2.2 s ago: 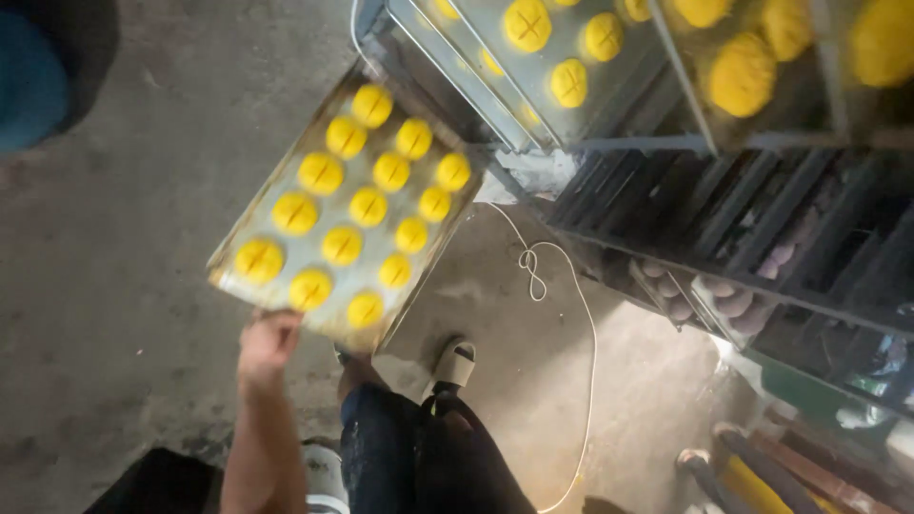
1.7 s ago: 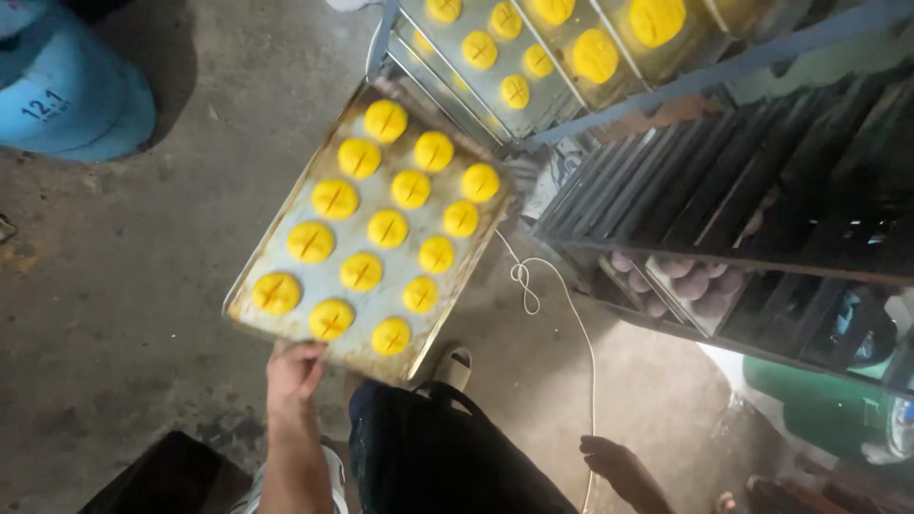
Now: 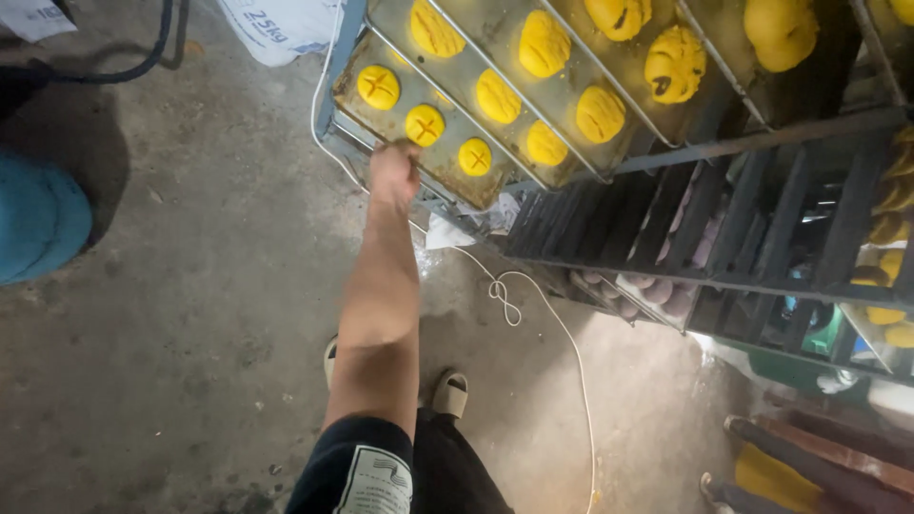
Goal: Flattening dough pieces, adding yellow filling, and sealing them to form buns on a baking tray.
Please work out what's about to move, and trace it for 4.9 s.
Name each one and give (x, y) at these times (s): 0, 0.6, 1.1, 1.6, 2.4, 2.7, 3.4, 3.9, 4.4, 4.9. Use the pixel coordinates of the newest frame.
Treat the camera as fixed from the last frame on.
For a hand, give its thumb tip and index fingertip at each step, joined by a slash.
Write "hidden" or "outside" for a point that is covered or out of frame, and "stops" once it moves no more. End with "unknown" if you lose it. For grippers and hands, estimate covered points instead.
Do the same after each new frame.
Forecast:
baking tray of cross-scored yellow buns: (446, 107) (462, 107) (462, 107) (462, 107) (462, 107) (462, 107) (462, 107) (462, 107) (489, 74) (491, 68)
left hand: (411, 145)/(398, 134) (481, 143)/(487, 157) (528, 110)/(528, 128) (454, 336)/(451, 320) outside outside outside outside stops

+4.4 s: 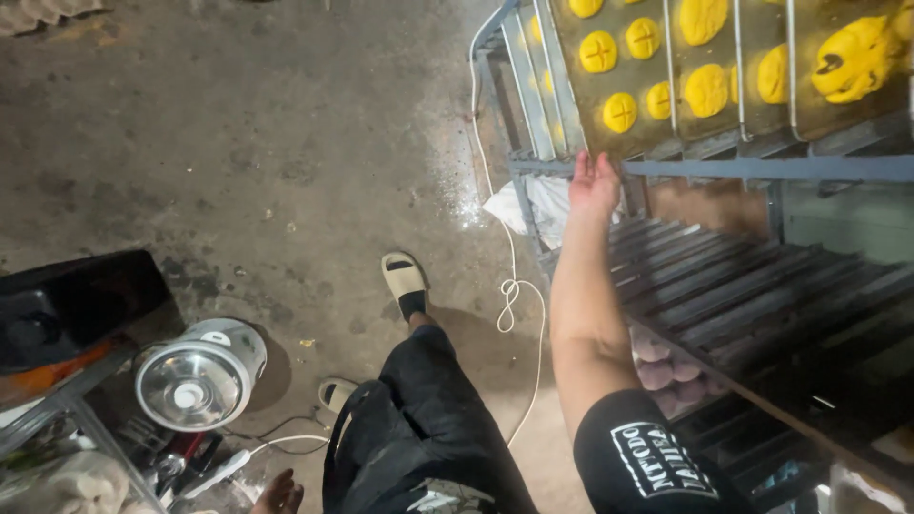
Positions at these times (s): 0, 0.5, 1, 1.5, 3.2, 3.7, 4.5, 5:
baking tray of cross-scored yellow buns: (638, 54) (642, 52) (636, 36) (636, 36) hidden hidden hidden hidden
left hand: (304, 475)/(290, 458) (307, 478)/(290, 463) (323, 464)/(309, 447) (328, 491)/(313, 475) unknown
right hand: (608, 152)/(610, 145) (608, 150)/(608, 144) (586, 152)/(573, 153) (591, 137)/(582, 134) outside outside outside outside

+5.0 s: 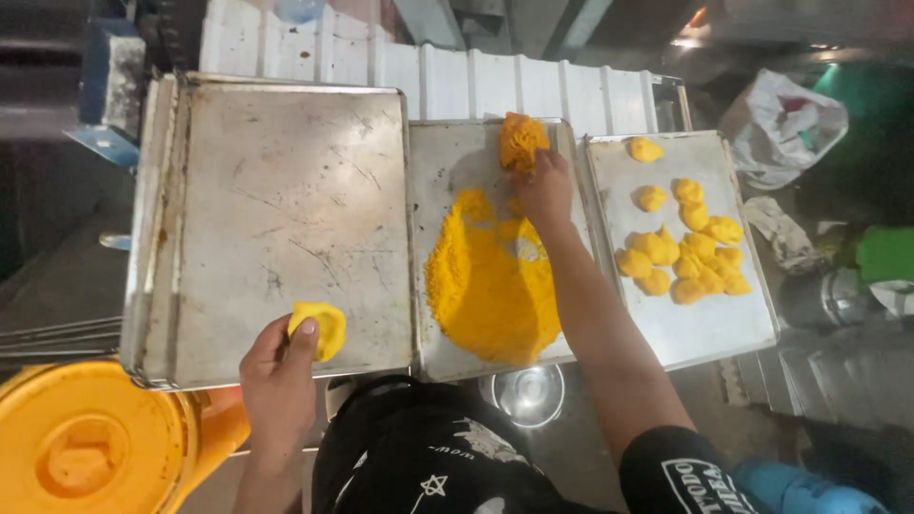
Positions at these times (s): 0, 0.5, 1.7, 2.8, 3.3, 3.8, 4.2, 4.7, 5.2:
yellow dough piece: (318, 330) (353, 348) (336, 288) (396, 316) (294, 332) (317, 325) (341, 319) (335, 306) (318, 308)
left hand: (313, 328)/(313, 319) (335, 351)/(334, 335) (317, 293)/(337, 269) (393, 349)/(385, 291) (283, 365)/(287, 310) (312, 339)/(318, 312) (340, 312)/(347, 291) (333, 325)/(334, 307) (348, 366)/(335, 309)
right hand: (513, 175)/(531, 154) (540, 163)/(540, 149) (473, 235)/(462, 222) (402, 316)/(396, 294) (318, 364)/(305, 304) (331, 334)/(325, 321) (347, 315)/(343, 304) (373, 291)/(372, 282) (369, 300)/(366, 292)

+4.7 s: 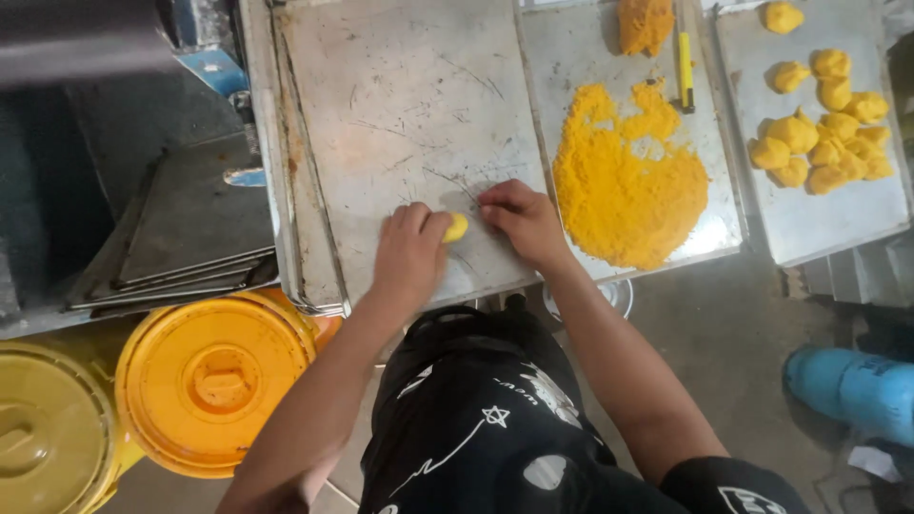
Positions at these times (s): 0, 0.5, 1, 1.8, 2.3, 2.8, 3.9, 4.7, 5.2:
yellow dough piece: (451, 227) (436, 230) (435, 230) (420, 192) (376, 39) (407, 42) (358, 16) (340, 15) (340, 15)
yellow dough piece: (781, 17) (781, 17) (781, 17) (781, 17) (781, 17) (781, 17) (781, 17) (781, 17) (836, 19)
scratched metal baking tray: (414, 140) (414, 140) (414, 140) (414, 140) (454, 159) (406, 135) (415, 142) stops
left hand: (448, 248)/(448, 229) (471, 288)/(451, 231) (463, 282)/(436, 231) (404, 203)/(393, 186) (417, 333)/(414, 332) (339, 283)/(352, 290) (328, 309)/(322, 304) (360, 297)/(346, 284) (634, 204)/(613, 181)
right hand: (485, 210)/(481, 201) (485, 220)/(481, 212) (483, 219)/(478, 213) (450, 206)/(444, 176) (393, 29)/(396, 13) (427, 29)/(430, 14) (374, 10)/outside outside (839, 34)/(827, 39)

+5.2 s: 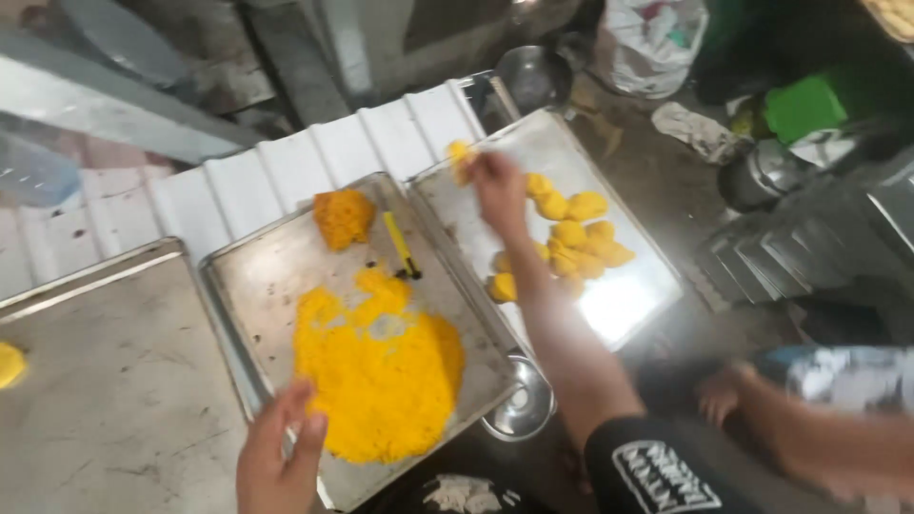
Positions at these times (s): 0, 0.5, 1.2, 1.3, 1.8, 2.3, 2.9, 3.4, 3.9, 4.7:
yellow dough piece: (461, 158) (401, 324) (316, 378) (313, 390) (218, 465) (204, 486) (187, 492) (167, 482) outside outside
left hand: (319, 408)/(305, 385) (400, 327)/(399, 328) (301, 376)/(303, 366) (279, 387)/(291, 376) (223, 468)/(209, 462) (195, 480)/(186, 464) (173, 492)/(172, 475) (151, 489)/(149, 464) outside/(94, 479) outside/(78, 510)
right hand: (472, 167)/(470, 171) (412, 339)/(404, 302) (331, 368)/(323, 367) (335, 373)/(326, 370) (333, 245)/(319, 210) (341, 219)/(339, 204) (347, 222)/(337, 206) (331, 241)/(323, 217) (125, 506)/(98, 495) outside/(112, 498)

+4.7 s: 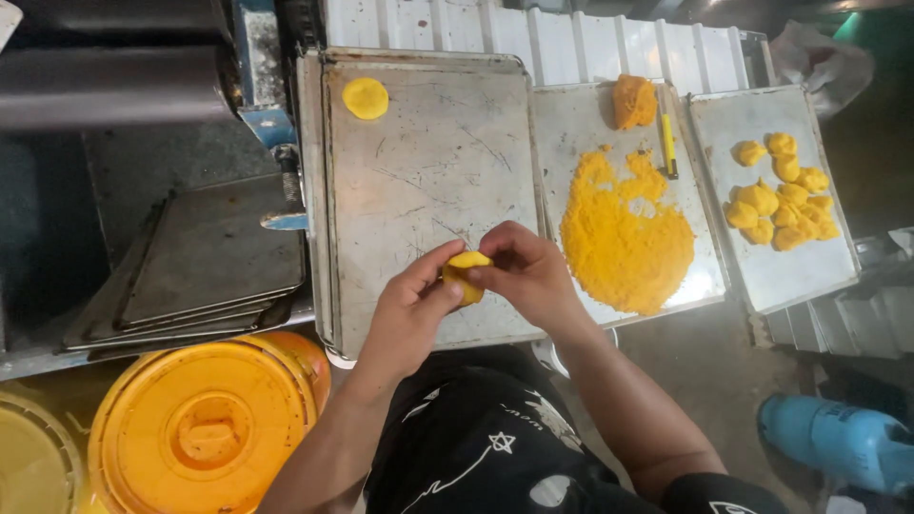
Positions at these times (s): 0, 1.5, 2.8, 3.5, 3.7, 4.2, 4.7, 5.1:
yellow dough piece: (464, 276) (435, 274) (438, 268) (443, 279) (460, 283) (457, 171) (453, 109) (457, 104)
left hand: (457, 283)/(463, 250) (434, 293)/(438, 272) (463, 330)/(457, 272) (440, 282)/(428, 273) (460, 288)/(447, 279) (396, 244)/(375, 212) (249, 297)/(249, 284) (260, 292)/(260, 281)
right hand: (476, 276)/(479, 255) (449, 289)/(441, 278) (469, 253)/(471, 246) (547, 256)/(543, 250) (535, 268)/(531, 255) (474, 166)/(473, 153) (460, 92)/(466, 84) (467, 97)/(472, 91)

